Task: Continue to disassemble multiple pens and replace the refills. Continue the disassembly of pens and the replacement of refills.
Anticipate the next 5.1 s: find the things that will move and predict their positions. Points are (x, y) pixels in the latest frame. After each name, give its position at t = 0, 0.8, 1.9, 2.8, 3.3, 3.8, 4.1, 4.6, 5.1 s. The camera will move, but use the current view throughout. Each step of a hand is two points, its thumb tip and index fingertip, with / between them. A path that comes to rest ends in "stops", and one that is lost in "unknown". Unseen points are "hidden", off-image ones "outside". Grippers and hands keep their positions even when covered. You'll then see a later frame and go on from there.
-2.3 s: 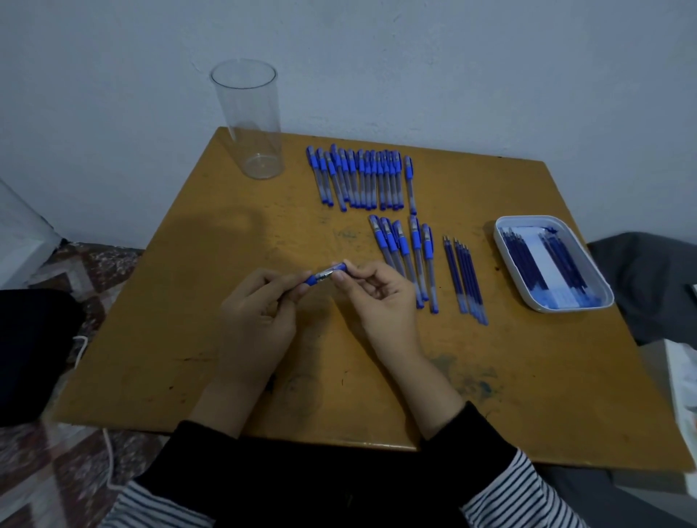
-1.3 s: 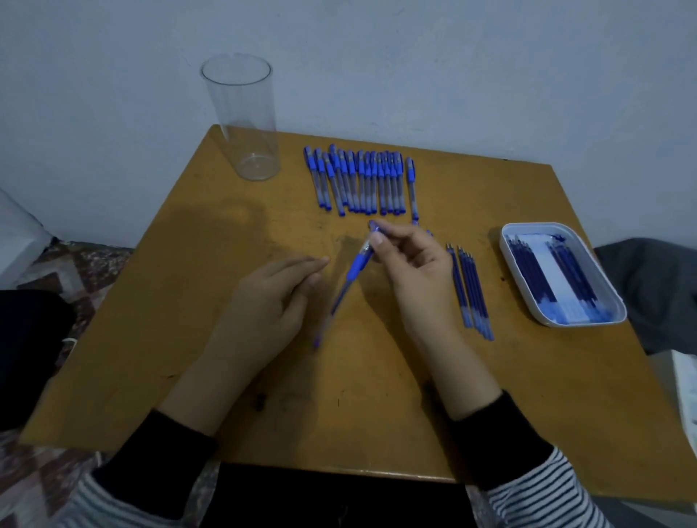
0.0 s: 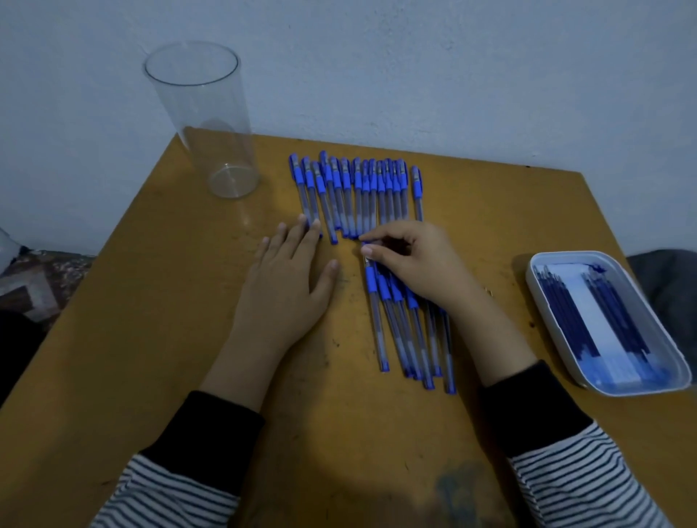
clear pen barrel with blue grip: (418, 205) (418, 205) (443, 198) (333, 303) (324, 381) (334, 392) (334, 390) (336, 389) (320, 385)
clear pen cap with blue clip: (416, 177) (416, 177) (435, 164) (317, 230) (362, 350) (367, 368) (362, 370) (361, 376) (365, 365)
left hand: (333, 257)/(312, 211) (347, 222)/(338, 183) (350, 225)/(340, 185) (325, 279)/(312, 241) (328, 387)/(334, 357) (334, 406)/(340, 373) (333, 403)/(343, 375) (331, 399)/(342, 361) (334, 394)/(327, 338)
right hand: (362, 247)/(358, 234) (428, 212)/(424, 197) (449, 218)/(450, 201) (344, 359)/(342, 322) (356, 371)/(371, 324) (356, 372)/(370, 371) (365, 364)/(374, 372) (367, 364)/(370, 372) (388, 354)/(393, 354)

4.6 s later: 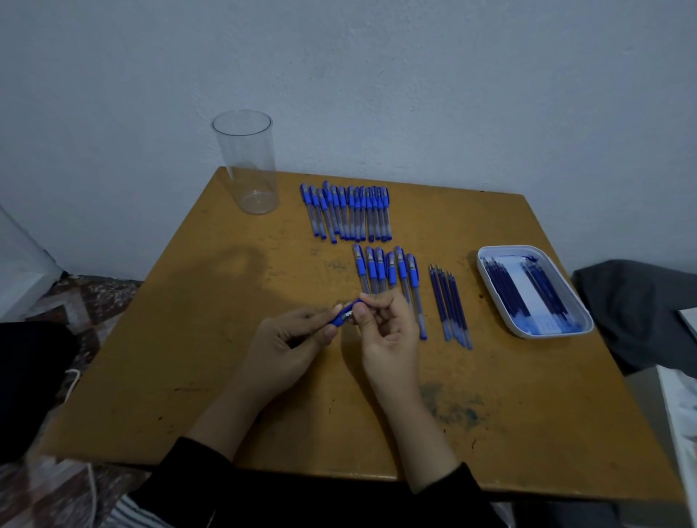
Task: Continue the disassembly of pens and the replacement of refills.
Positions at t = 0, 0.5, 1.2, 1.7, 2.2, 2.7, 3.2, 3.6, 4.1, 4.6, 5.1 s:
clear pen barrel with blue grip: (335, 322) (325, 320) (291, 306) (292, 310) (299, 318) (302, 328) (305, 329) (303, 327) (301, 324) (291, 318) (294, 320)
clear pen cap with blue clip: (352, 308) (354, 298) (337, 311) (333, 313) (325, 314) stops
small silver pen tip cone: hidden (347, 307) (314, 297) (316, 298) (327, 309) (334, 320) (332, 325) (335, 322) (338, 320) (339, 330) (336, 331)
left hand: (332, 330)/(340, 303) (335, 325)/(329, 288) (290, 310)/(294, 289) (293, 312)/(296, 292) (302, 321)/(306, 308) (302, 327)/(312, 317) (305, 329)/(314, 320) (304, 328)/(313, 318) (301, 325)/(310, 317) (291, 319)/(297, 311) (295, 320)/(301, 314)
right hand: (356, 305)/(358, 304) (369, 294)/(372, 291) (340, 319)/(337, 307) (337, 318)/(341, 306) (327, 321)/(335, 297) (331, 322)/(327, 309) (335, 323)/(330, 321) (330, 328)/(328, 314) (340, 325)/(337, 317) (339, 332)/(335, 324) (338, 334)/(331, 324)

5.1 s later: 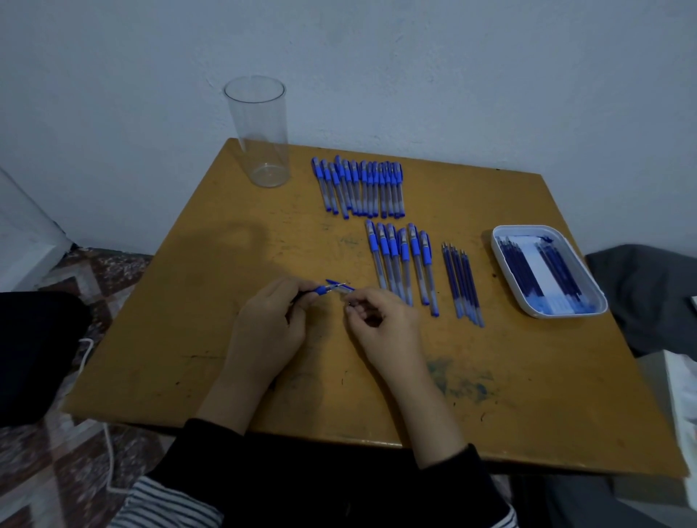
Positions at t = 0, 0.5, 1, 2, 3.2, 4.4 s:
clear pen barrel with blue grip: (307, 293) (308, 294) (319, 301) (316, 294) (386, 270) (426, 277)
blue ink refill: (340, 285) (340, 286) (356, 296) (388, 273) (449, 282) (454, 286)
left hand: (308, 293)/(313, 287) (309, 295)/(316, 287) (319, 302)/(326, 293) (321, 295)/(323, 284) (392, 270)/(391, 260) (435, 278)/(433, 268)
right hand: (350, 308)/(343, 298) (352, 307)/(349, 295) (352, 300)/(349, 294) (403, 276)/(407, 261) (441, 257)/(439, 249) (536, 267)/(531, 259)

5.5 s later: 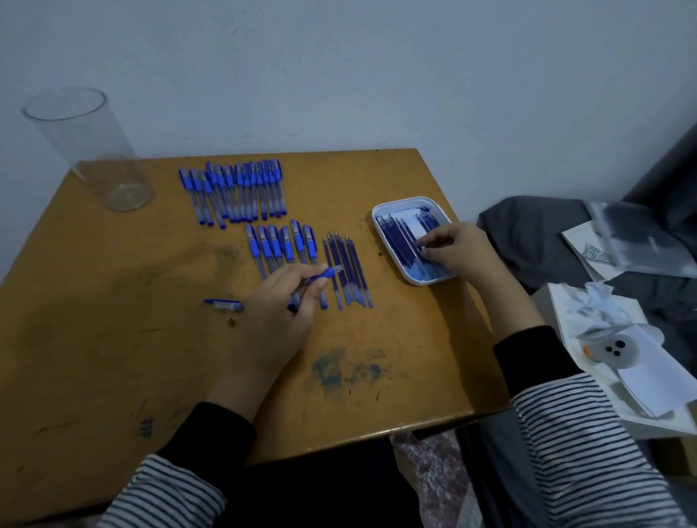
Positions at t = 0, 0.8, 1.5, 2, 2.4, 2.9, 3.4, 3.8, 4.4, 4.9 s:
clear pen barrel with blue grip: (315, 279) (312, 277) (310, 279) (310, 278) (308, 278) (306, 277) (306, 278) (306, 280) (250, 292) (185, 318)
blue ink refill: (414, 244) (402, 233) (377, 238) (375, 237) (378, 231) (354, 249) (343, 256) (335, 263) (285, 273) (222, 295)
left hand: (321, 277)/(320, 264) (319, 276)/(318, 264) (318, 279)/(315, 265) (317, 278)/(314, 264) (315, 277)/(313, 265) (313, 275)/(310, 264) (312, 275)/(310, 264) (313, 277)/(310, 266) (257, 289)/(255, 274) (191, 314)/(193, 303)
right hand: (423, 250)/(418, 242) (415, 242)/(400, 231) (372, 244)/(376, 232) (370, 244)/(375, 231) (367, 245)/(368, 231) (351, 260)/(350, 239) (364, 252)/(361, 236) (347, 261)/(352, 241) (305, 278)/(301, 258) (246, 316)/(242, 302)

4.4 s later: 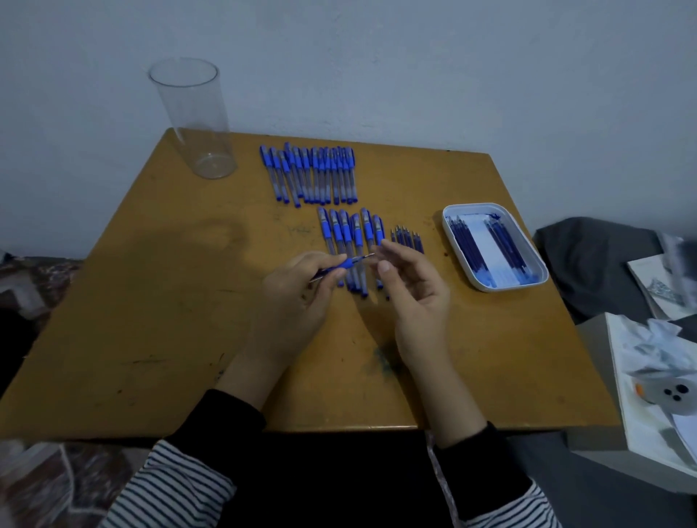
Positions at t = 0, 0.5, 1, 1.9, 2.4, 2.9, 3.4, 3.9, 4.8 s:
clear pen barrel with blue grip: (329, 270) (268, 285) (256, 293) (258, 296) (270, 301) stops
small silver pen tip cone: (302, 296) (302, 296) (297, 296) (299, 280) (296, 292) stops
blue ink refill: (364, 258) (302, 269) (289, 275) (290, 284) hidden hidden hidden hidden hidden
left hand: (335, 268)/(336, 254) (273, 282)/(276, 272) (260, 294)/(262, 281) (264, 295)/(269, 284) (271, 300)/(277, 290) (270, 302)/(275, 292) stops
right hand: (383, 265)/(382, 245) (317, 293)/(316, 279) (295, 298)/(299, 286) (305, 288)/(304, 272) (296, 285)/(297, 294) (298, 290)/(295, 282) (303, 290)/(301, 266) (299, 291)/(292, 291) (300, 298)/(293, 291)

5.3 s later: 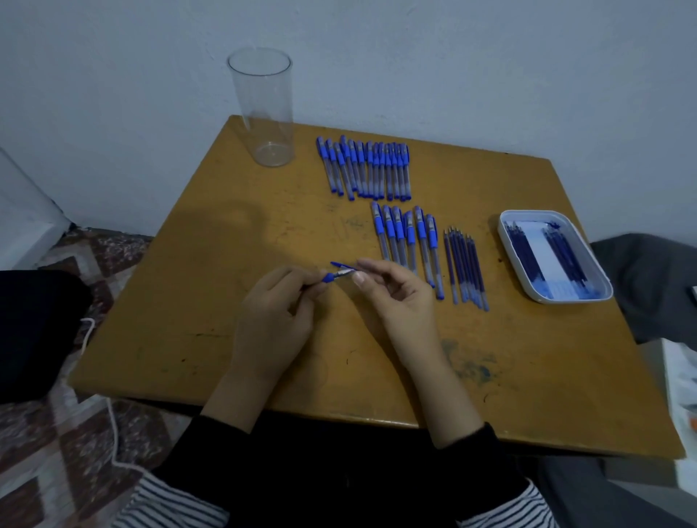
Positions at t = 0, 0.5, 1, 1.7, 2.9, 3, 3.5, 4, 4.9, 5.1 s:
clear pen barrel with blue grip: (316, 283) (301, 275) (302, 277) (311, 280) (323, 264) (336, 268) (384, 242) (376, 238) (373, 247) (373, 247)
clear pen cap with blue clip: (345, 267) (349, 270) (349, 263) (348, 263) (350, 247) (361, 230) (379, 204) (371, 203) (366, 212) (366, 212)
small silver pen tip cone: (344, 272) (329, 261) (329, 262) (342, 267) hidden hidden hidden hidden hidden hidden
left hand: (313, 283)/(317, 278) (302, 277)/(306, 269) (304, 277)/(308, 270) (312, 279)/(313, 277) (322, 265)/(324, 259) (324, 249)/(333, 245) (345, 197)/(338, 173) (348, 197)/(335, 169) (348, 194)/(333, 165) (353, 178)/(344, 152)
right hand: (357, 276)/(358, 261) (357, 275)/(358, 260) (360, 271)/(358, 260) (356, 272)/(362, 255) (357, 253)/(361, 244) (367, 230)/(370, 224) (379, 189)/(376, 182) (369, 189)/(363, 183) (375, 183)/(370, 183) (412, 164)/(411, 161)

